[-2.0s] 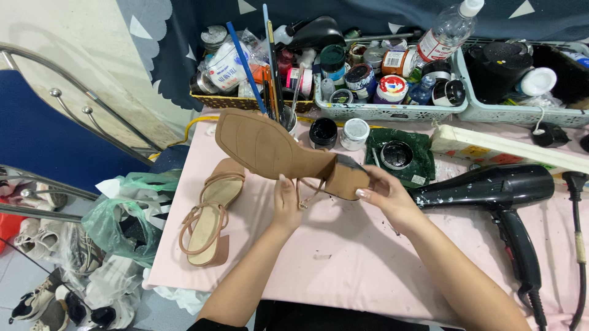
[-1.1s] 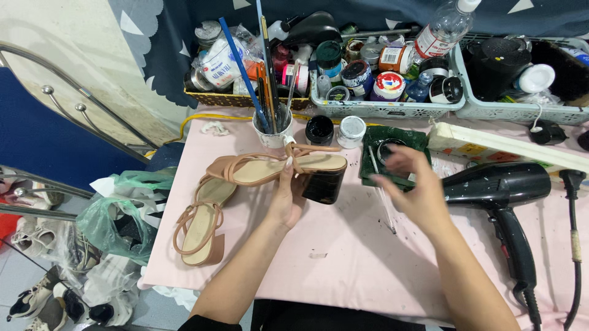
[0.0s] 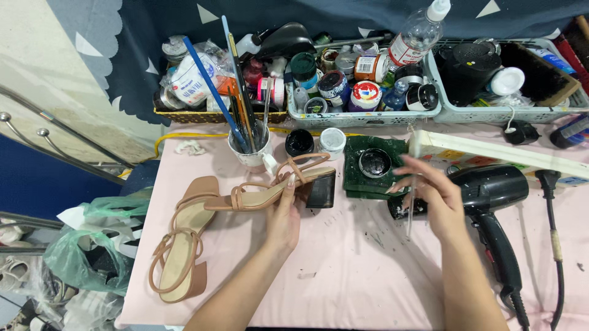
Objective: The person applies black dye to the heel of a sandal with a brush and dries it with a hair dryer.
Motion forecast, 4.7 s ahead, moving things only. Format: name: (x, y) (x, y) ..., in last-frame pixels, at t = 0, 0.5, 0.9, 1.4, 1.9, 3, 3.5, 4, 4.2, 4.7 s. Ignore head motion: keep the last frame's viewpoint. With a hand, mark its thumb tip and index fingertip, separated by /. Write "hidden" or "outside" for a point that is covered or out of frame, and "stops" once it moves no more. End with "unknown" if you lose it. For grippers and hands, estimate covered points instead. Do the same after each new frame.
thin clear-handled paintbrush: (411, 198) (428, 174) (413, 174) (412, 182) (355, 229) (353, 224) (355, 223) (352, 219) (357, 220) (368, 220)
right hand: (415, 184)/(405, 160) (412, 172)/(412, 165) (397, 174)/(403, 176) (402, 179)/(406, 181) (349, 224)/(353, 225) (345, 219)/(352, 219) (347, 218)/(352, 219) (349, 217)/(355, 217) (353, 216)/(360, 216) (357, 215)/(363, 216)

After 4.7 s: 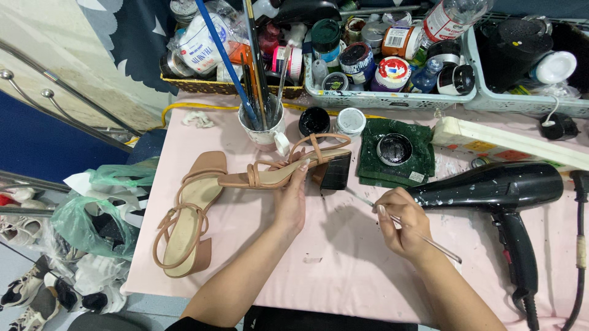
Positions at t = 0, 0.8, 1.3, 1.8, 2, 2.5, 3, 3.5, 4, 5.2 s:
thin clear-handled paintbrush: (402, 225) (443, 208) (427, 206) (433, 206) (446, 205) (438, 169) (459, 190) (392, 222) (379, 223) (383, 212)
left hand: (302, 166)/(296, 153) (292, 166)/(287, 151) (289, 169)/(288, 149) (283, 165)/(285, 149) (284, 164)/(283, 149) (297, 168)/(282, 160) (301, 168)/(293, 155) stops
right hand: (376, 207)/(383, 208) (426, 195)/(431, 202) (411, 194)/(416, 199) (421, 194)/(427, 198) (432, 189)/(438, 194) (426, 162)/(433, 161) (431, 170)/(437, 173) (367, 209)/(375, 209) (361, 211)/(368, 210) (367, 199)/(373, 198)

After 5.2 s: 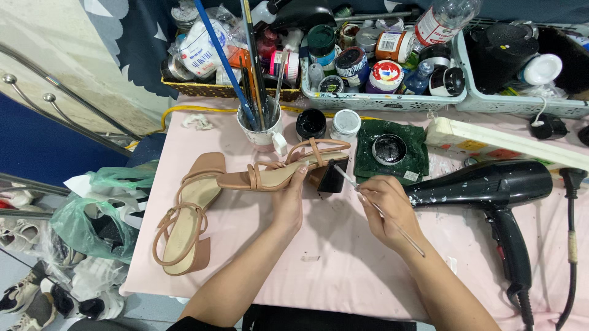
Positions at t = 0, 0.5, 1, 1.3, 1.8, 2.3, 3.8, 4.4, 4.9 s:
thin clear-handled paintbrush: (378, 210) (376, 208) (379, 208) (388, 211) (386, 209) (407, 212) (416, 196) (427, 203) (418, 237)
left hand: (302, 168)/(295, 158) (302, 169)/(291, 163) (301, 169)/(296, 156) (299, 169)/(291, 156) (299, 168)/(291, 155) (289, 164)/(286, 150) (292, 171)/(283, 155) (282, 172)/(296, 157) (276, 168)/(294, 153)
right hand: (363, 197)/(369, 196) (361, 197)/(367, 194) (362, 196)/(369, 195) (365, 195)/(371, 194) (368, 196)/(374, 195) (385, 195)/(394, 197) (399, 187)/(407, 191) (420, 194)/(425, 197) (401, 215)/(409, 217)

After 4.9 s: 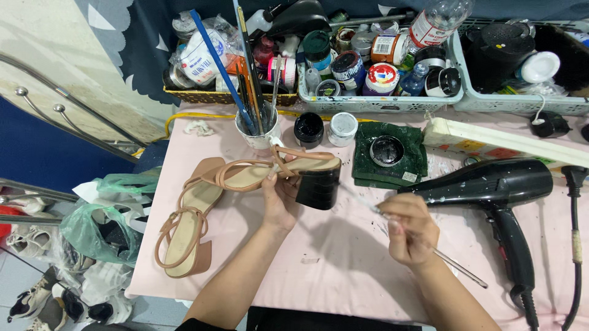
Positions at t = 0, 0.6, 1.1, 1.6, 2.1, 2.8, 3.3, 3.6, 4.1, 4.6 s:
thin clear-handled paintbrush: (412, 235) (408, 240) (408, 235) (414, 208) (416, 207) (456, 185) (431, 169) (424, 169) (426, 228) (412, 235)
right hand: (396, 214)/(403, 216) (383, 220)/(391, 220) (386, 216)/(389, 218) (401, 196)/(407, 201) (402, 202)/(409, 205) (434, 171)/(439, 172) (411, 161)/(417, 163) (409, 161)/(415, 162) (411, 210)/(420, 212) (390, 218)/(399, 220)

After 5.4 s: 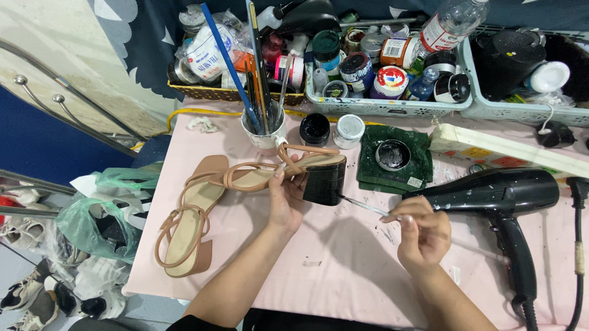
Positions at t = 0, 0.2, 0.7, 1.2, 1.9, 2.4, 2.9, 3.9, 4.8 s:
thin clear-handled paintbrush: (419, 223) (427, 215) (425, 213) (420, 217) (413, 223) (404, 231) (428, 228) (427, 214) (397, 243)
left hand: (280, 169)/(297, 159) (280, 169)/(296, 159) (280, 169)/(296, 157) (283, 169)/(293, 157) (285, 170)/(282, 158) (282, 169)/(282, 158) (278, 170)/(294, 159) (282, 171)/(297, 161) (288, 170)/(280, 163)
right hand: (406, 215)/(414, 220) (410, 205)/(416, 210) (409, 204)/(414, 208) (399, 205)/(406, 210) (389, 208)/(395, 213) (381, 209)/(392, 215) (404, 214)/(414, 213) (412, 203)/(419, 207) (370, 218)/(379, 222)

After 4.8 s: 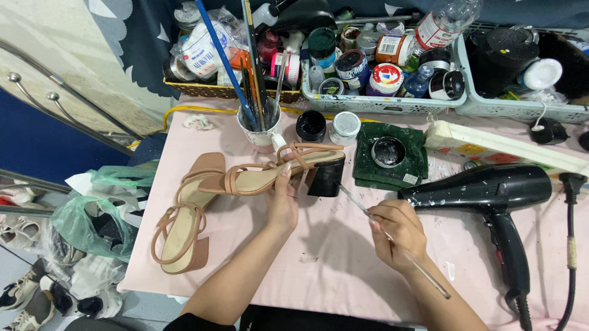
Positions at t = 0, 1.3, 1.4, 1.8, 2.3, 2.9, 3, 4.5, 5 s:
tan strappy sandal with black heel: (276, 176) (280, 175) (280, 172) (283, 172) (297, 178) (282, 178) stops
thin clear-handled paintbrush: (394, 240) (474, 219) (486, 218) (522, 230) (462, 225) (363, 239) stops
left hand: (286, 169)/(278, 161) (283, 171)/(291, 158) (279, 169)/(295, 153) (282, 171)/(300, 150) (314, 183)/(310, 159) (294, 175)/(282, 157) (293, 176)/(278, 159) (293, 177)/(276, 163) (285, 173)/(281, 160)
right hand: (367, 216)/(377, 219) (462, 197)/(461, 204) (475, 193)/(472, 203) (485, 185)/(484, 195) (423, 182)/(427, 179) (425, 199)/(430, 186) (465, 211)/(497, 205) (485, 224)/(514, 216) (494, 226)/(523, 225)

